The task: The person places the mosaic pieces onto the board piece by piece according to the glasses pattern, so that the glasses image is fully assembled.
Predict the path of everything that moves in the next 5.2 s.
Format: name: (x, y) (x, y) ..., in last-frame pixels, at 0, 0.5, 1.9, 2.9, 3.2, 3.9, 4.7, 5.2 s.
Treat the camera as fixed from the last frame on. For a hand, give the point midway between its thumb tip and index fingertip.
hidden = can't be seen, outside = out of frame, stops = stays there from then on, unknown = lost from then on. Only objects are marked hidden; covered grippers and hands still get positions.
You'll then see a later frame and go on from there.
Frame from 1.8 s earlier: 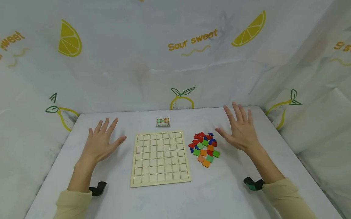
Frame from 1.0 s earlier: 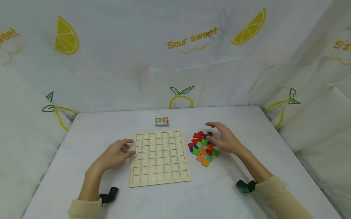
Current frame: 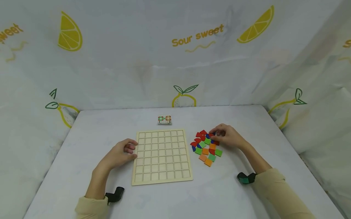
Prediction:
red quarter-circle mosaic piece: (211, 136) (211, 136) (209, 134) (184, 139) (182, 138) stops
right hand: (215, 136) (215, 136) (211, 136) (187, 142) (185, 141) (184, 139) (193, 134) (204, 132)

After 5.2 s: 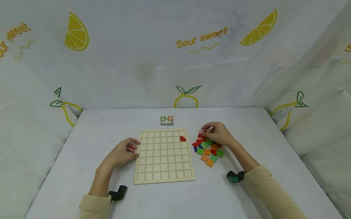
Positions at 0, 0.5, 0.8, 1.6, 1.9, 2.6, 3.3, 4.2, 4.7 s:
orange square mosaic piece: (214, 147) (214, 147) (214, 147) (214, 147) (214, 147) (214, 147) (204, 142) (178, 138) (177, 138)
right hand: (206, 133) (210, 137) (213, 142) (218, 147) (218, 147) (218, 148) (207, 144) (181, 140) (179, 140)

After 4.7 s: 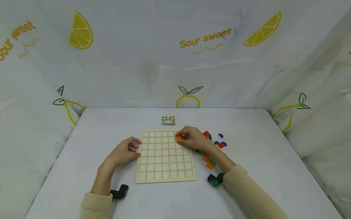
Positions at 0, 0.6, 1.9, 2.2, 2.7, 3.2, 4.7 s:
red quarter-circle mosaic piece: hidden hidden (201, 135) (201, 135) (198, 134) (188, 134) (173, 138)
right hand: (181, 140) (185, 139) (204, 136) (204, 135) (201, 135) (191, 134) (177, 137)

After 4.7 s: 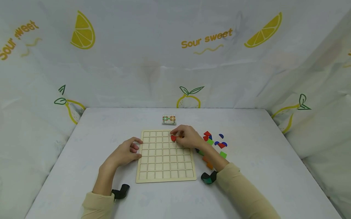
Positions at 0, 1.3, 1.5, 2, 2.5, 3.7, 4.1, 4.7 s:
orange square mosaic piece: (209, 152) (209, 152) (209, 152) (209, 152) (209, 152) (209, 152) (209, 152) (193, 145)
right hand: (178, 137) (179, 139) (182, 137) (194, 134) (204, 139) (213, 154) (213, 152) (198, 147)

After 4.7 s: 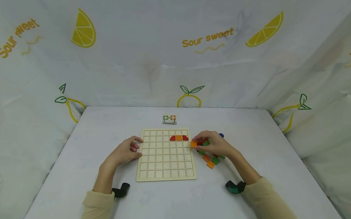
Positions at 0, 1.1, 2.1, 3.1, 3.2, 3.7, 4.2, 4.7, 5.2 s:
orange square mosaic piece: (194, 144) (172, 144) stops
red quarter-circle mosaic piece: (201, 141) (201, 141) (201, 141) (201, 141) (201, 140) (202, 138) (202, 137) (199, 137) (191, 139)
right hand: (198, 147) (176, 145) (190, 142) (205, 141) (205, 141) (206, 139) (206, 139) (204, 138) (195, 140)

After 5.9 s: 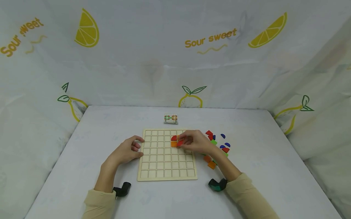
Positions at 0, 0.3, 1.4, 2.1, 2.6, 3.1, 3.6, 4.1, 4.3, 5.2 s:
red quarter-circle mosaic piece: (180, 143) (177, 147) (175, 150) stops
right hand: (183, 144) (180, 147) (176, 152) (184, 147) (197, 140) (207, 141) (209, 148) (212, 157) (212, 158) (212, 160)

